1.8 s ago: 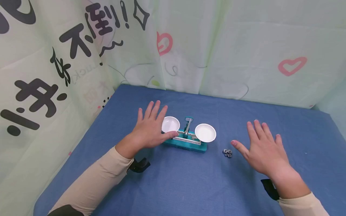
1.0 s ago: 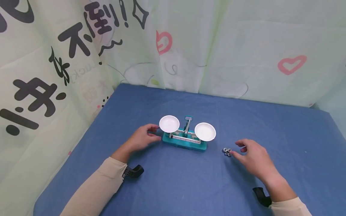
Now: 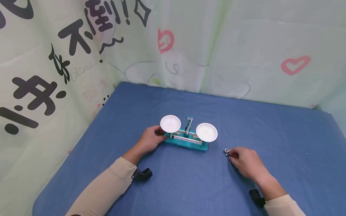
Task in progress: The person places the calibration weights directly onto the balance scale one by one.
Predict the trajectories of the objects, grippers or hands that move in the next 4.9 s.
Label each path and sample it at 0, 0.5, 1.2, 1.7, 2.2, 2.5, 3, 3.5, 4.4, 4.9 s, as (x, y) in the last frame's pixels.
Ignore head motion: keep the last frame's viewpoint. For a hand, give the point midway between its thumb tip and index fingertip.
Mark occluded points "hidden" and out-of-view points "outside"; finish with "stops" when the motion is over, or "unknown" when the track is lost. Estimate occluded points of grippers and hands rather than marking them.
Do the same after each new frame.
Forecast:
small steel calibration weight: (230, 155) (236, 146) (212, 127) (204, 127) (202, 128) stops
small steel calibration weight: (230, 151) (230, 151) (230, 151) (230, 151) (230, 151) (230, 151) (230, 151) (230, 151) (231, 150) (232, 141)
right hand: (233, 156) (238, 147) (215, 129) (208, 128) (205, 129) (206, 128) (226, 127) (234, 143) (233, 150) (235, 141)

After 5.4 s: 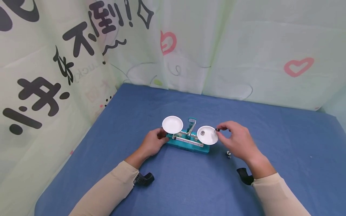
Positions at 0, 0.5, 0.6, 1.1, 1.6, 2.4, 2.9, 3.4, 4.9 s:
small steel calibration weight: (218, 130) (210, 130) (209, 129) (207, 130) stops
small steel calibration weight: (228, 154) (228, 154) (228, 154) (228, 154) (228, 154) hidden hidden (229, 152) (214, 136)
right hand: (221, 131) (213, 130) (213, 130) (211, 131) (220, 129) (231, 147) (231, 150) (230, 151) (217, 137)

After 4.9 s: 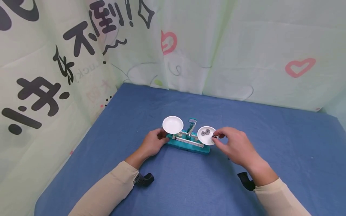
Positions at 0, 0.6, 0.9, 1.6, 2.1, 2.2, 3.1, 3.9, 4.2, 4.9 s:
small steel calibration weight: (214, 137) (207, 135) stops
tiny steel calibration weight: (229, 158) (229, 158) (229, 158) (229, 158) (229, 158) (229, 158) (229, 156) (226, 142) (222, 137) (211, 133)
right hand: (217, 137) (210, 137) (209, 137) (219, 137) (232, 149) (233, 151) (232, 156) (230, 142) (226, 136) (216, 134)

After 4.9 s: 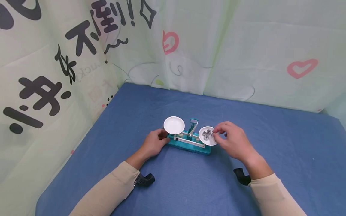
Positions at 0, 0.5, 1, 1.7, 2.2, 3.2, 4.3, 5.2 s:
teal balance scale with white pans: (190, 139) (190, 139) (191, 139) (191, 138) (191, 138) (191, 138) (192, 138) (198, 141)
larger steel calibration weight: hidden hidden hidden hidden (260, 160) (259, 160) (253, 146) (237, 129)
right hand: (217, 134) (216, 134) (220, 134) (251, 145) (259, 152) (262, 159) (256, 147) (241, 130)

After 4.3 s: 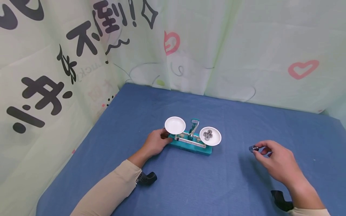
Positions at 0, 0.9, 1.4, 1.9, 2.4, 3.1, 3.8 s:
teal balance scale with white pans: (192, 139) (199, 142) stops
larger steel calibration weight: (254, 148) (238, 131) (204, 119) (186, 122) (182, 124) (180, 128) (180, 128)
left hand: (176, 136) (183, 139) stops
right hand: (256, 150) (241, 132) (209, 120) (190, 123) (186, 124) (191, 120) (211, 121)

